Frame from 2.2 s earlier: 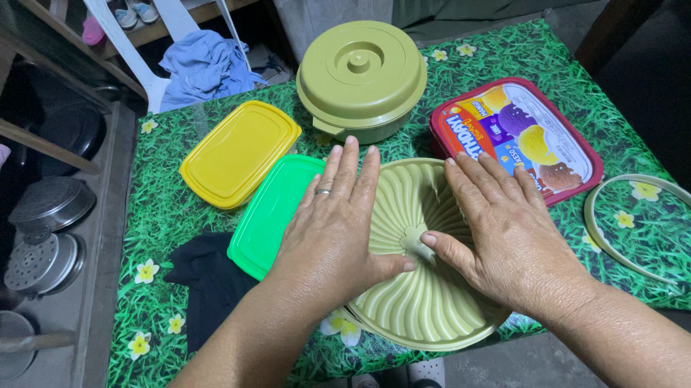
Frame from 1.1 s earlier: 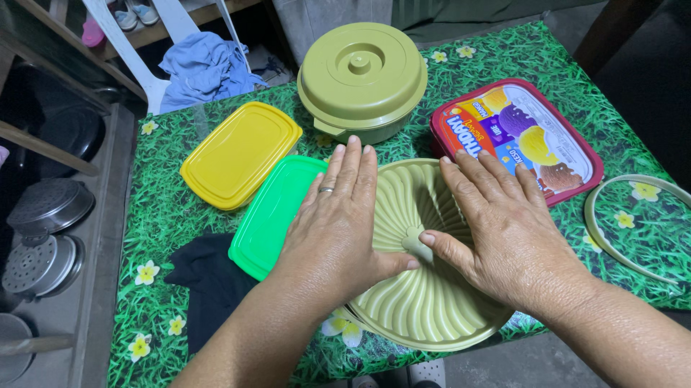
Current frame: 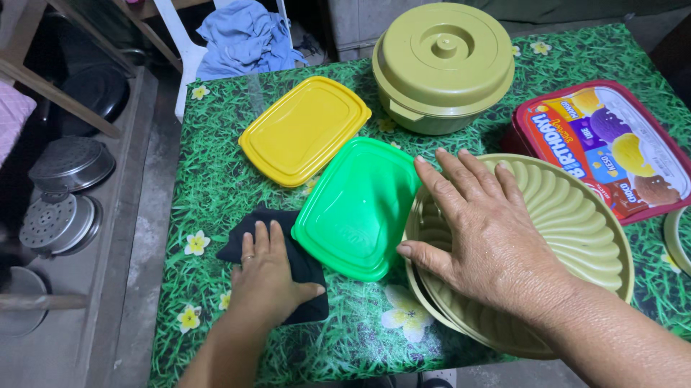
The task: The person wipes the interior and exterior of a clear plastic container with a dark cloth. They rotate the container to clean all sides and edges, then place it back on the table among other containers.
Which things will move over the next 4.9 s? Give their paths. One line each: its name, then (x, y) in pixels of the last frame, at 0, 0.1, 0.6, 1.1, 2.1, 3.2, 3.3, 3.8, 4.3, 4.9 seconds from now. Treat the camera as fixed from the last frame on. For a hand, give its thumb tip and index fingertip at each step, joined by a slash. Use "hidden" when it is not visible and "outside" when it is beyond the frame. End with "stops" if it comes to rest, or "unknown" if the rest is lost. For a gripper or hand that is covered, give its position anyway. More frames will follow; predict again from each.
dark cloth: (279, 259) (276, 257) (262, 179) (469, 165) (521, 164) (606, 275) stops
yellow lunch box lid: (304, 130) (304, 130) (304, 130) (304, 130) (260, 95) (462, 201) (461, 221) (474, 246) (477, 261) (480, 260)
left hand: (320, 294)/(271, 217) (310, 287)/(279, 224) (275, 176)/(255, 163) (401, 154)/(450, 172) (214, 128)/(229, 123) (316, 173)/(435, 164) (335, 185)/(449, 187) (393, 211)/(439, 194) (383, 199)/(423, 182) (351, 165)/(441, 169)
right hand: (406, 254)/(421, 155) (402, 252)/(418, 154) (379, 234)/(394, 156) (435, 203)/(429, 185) (505, 223)/(501, 168) (561, 163)/(537, 141) (556, 168)/(527, 154) (534, 173)/(513, 177) (527, 165)/(520, 160) (525, 165)/(509, 160)

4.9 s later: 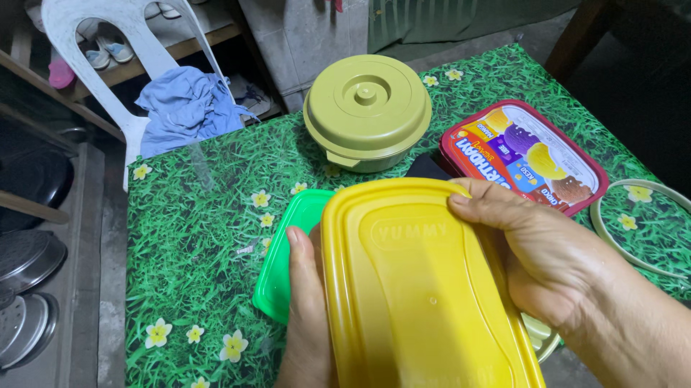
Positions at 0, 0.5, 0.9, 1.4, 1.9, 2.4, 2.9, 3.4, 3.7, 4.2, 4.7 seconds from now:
dark cloth: (428, 168) (428, 168) (428, 168) (428, 168) (428, 168) (428, 168) (428, 168) (428, 168) (428, 168) (439, 219) (429, 224)
clear plastic container: hidden hidden hidden hidden hidden (375, 233) (378, 221) (393, 231) (355, 231) (362, 252) (321, 247)
yellow lunch box lid: (430, 296) (425, 242) (424, 230) (432, 219) (426, 229) (460, 193) (520, 156) (499, 165) (542, 166) stops
left hand: (292, 231)/(378, 217) (328, 136)/(406, 141) (334, 129)/(395, 135) (338, 184)/(406, 190) (331, 195)/(397, 202) (350, 202)/(375, 211) (304, 191)/(318, 196) (322, 204)/(334, 211) (280, 204)/(302, 210) (304, 248)/(287, 228) (281, 247)/(236, 216)
right hand: (453, 197)/(440, 192) (464, 136)/(440, 142) (473, 129)/(453, 136) (495, 120)/(464, 128) (490, 131)/(450, 141) (515, 129)/(482, 127) (589, 176)/(567, 177) (592, 169)/(576, 175) (496, 211)/(518, 160) (459, 281)/(431, 222) (463, 240)/(448, 219)

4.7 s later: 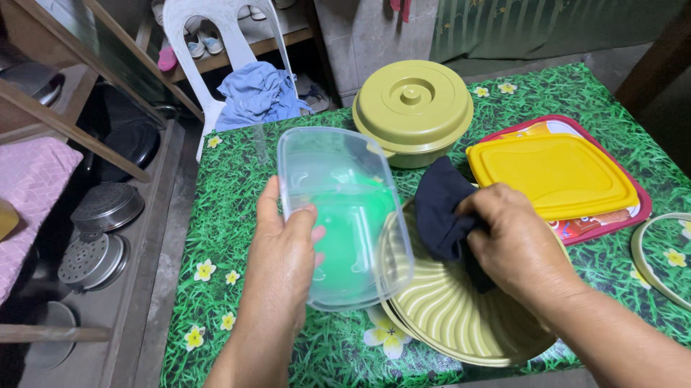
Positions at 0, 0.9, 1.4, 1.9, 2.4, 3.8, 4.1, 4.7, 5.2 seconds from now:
dark cloth: (446, 216) (454, 183) (484, 219) (507, 201) (496, 132) (607, 133) (658, 65) (551, 91) (519, 7)
clear plastic container: (343, 216) (456, 166) (478, 181) (502, 165) (479, 144) (563, 104) (625, 79) (523, 69) outside
left hand: (310, 206)/(280, 180) (404, 154)/(387, 124) (436, 176)/(418, 170) (447, 159)/(441, 141) (461, 151)/(424, 138) (513, 117)/(482, 76) (543, 118)/(509, 72) (453, 86)/(441, 45) (426, 27)/outside
right hand: (476, 234)/(465, 213) (458, 236)/(439, 204) (444, 256)/(434, 223) (486, 245)/(463, 217) (481, 211)/(465, 180) (555, 174)/(537, 134) (548, 157)/(537, 133) (512, 163)/(478, 116) (508, 80)/(490, 37)

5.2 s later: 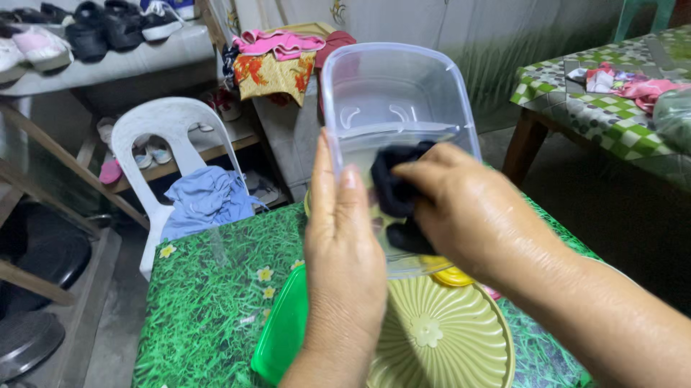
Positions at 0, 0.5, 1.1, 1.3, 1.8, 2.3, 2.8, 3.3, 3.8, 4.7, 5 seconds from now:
dark cloth: (399, 194) (406, 204) (393, 187) (442, 212) (413, 198) (466, 164) (459, 208) (450, 205) (400, 241) (457, 201) (503, 193)
clear plastic container: (399, 145) (406, 163) (426, 159) (403, 185) (435, 236) (451, 257) (465, 255) (455, 250) (391, 181) (444, 255) (410, 238)
left hand: (347, 177)/(329, 138) (359, 194)/(337, 151) (381, 203)/(356, 159) (359, 209)/(332, 176) (418, 266)/(381, 211) (419, 267)/(370, 187) (432, 276)/(416, 175) (428, 268)/(411, 169) (355, 183)/(313, 150) (409, 193)/(392, 219) (373, 178)/(371, 211)
right hand: (414, 203)/(395, 173) (416, 219)/(399, 181) (398, 237)/(396, 217) (429, 204)/(417, 180) (434, 216)/(413, 186) (491, 169)/(467, 139) (457, 201)/(445, 170) (439, 195)/(433, 176) (405, 251)/(386, 234) (456, 229)/(432, 198) (478, 173)/(476, 155)

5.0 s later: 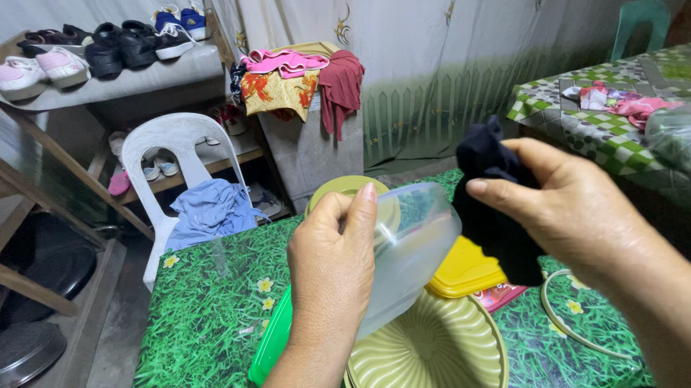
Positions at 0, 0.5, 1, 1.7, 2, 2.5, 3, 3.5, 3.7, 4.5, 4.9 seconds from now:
dark cloth: (494, 205) (439, 195) (441, 215) (487, 214) (433, 225) (397, 202) (417, 191) (431, 199) (477, 214) (474, 226) (449, 226)
clear plastic container: (405, 248) (421, 270) (412, 265) (419, 243) (398, 268) (394, 288) (402, 269) (410, 265) (417, 252) (390, 224) (377, 222)
left hand: (370, 189)/(368, 221) (365, 213)/(405, 240) (360, 203)/(399, 250) (362, 215)/(392, 220) (385, 197)/(371, 227) (345, 192)/(385, 223) (336, 196)/(390, 244) (364, 203)/(399, 237) (353, 199)/(385, 247) (306, 224)/(337, 220) (308, 244)/(330, 235)
right hand: (471, 186)/(469, 168) (433, 192)/(435, 173) (426, 188)/(418, 176) (470, 184)/(447, 182) (418, 214)/(410, 210) (401, 233)/(401, 211) (420, 220)/(419, 196) (438, 206)/(439, 182) (469, 173)/(456, 159) (476, 182)/(456, 181) (451, 194)/(435, 187)

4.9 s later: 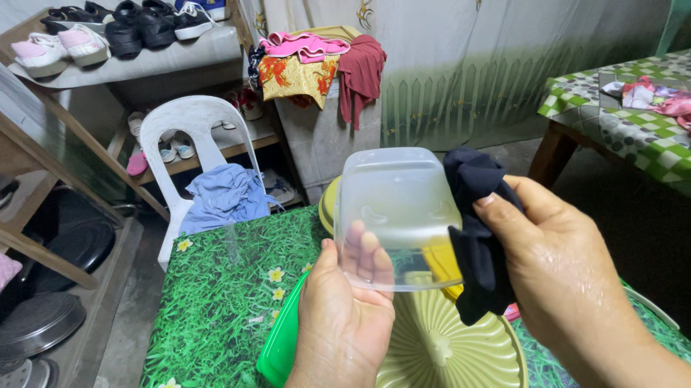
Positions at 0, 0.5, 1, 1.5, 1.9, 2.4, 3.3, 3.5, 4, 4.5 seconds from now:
dark cloth: (477, 232) (439, 241) (462, 249) (486, 225) (452, 232) (494, 282) (472, 267) (441, 254) (441, 240) (520, 212)
clear plastic container: (397, 221) (396, 218) (419, 224) (452, 250) (440, 252) (443, 266) (442, 259) (451, 209) (458, 213) (457, 258)
left hand: (325, 239)/(347, 231) (343, 238)/(371, 228) (352, 230)/(383, 216) (372, 228)/(412, 220) (376, 223)/(416, 232) (403, 235)/(424, 234) (393, 224)/(422, 220) (379, 215)/(421, 214) (365, 203)/(433, 208) (398, 213)/(431, 218)
right hand: (483, 198)/(465, 188) (452, 253)/(432, 216) (476, 252)/(467, 215) (502, 210)/(481, 172) (453, 252)/(427, 214) (482, 224)/(474, 189) (466, 269)/(447, 215) (453, 290)/(423, 234) (464, 266)/(426, 226) (531, 179)/(501, 149)

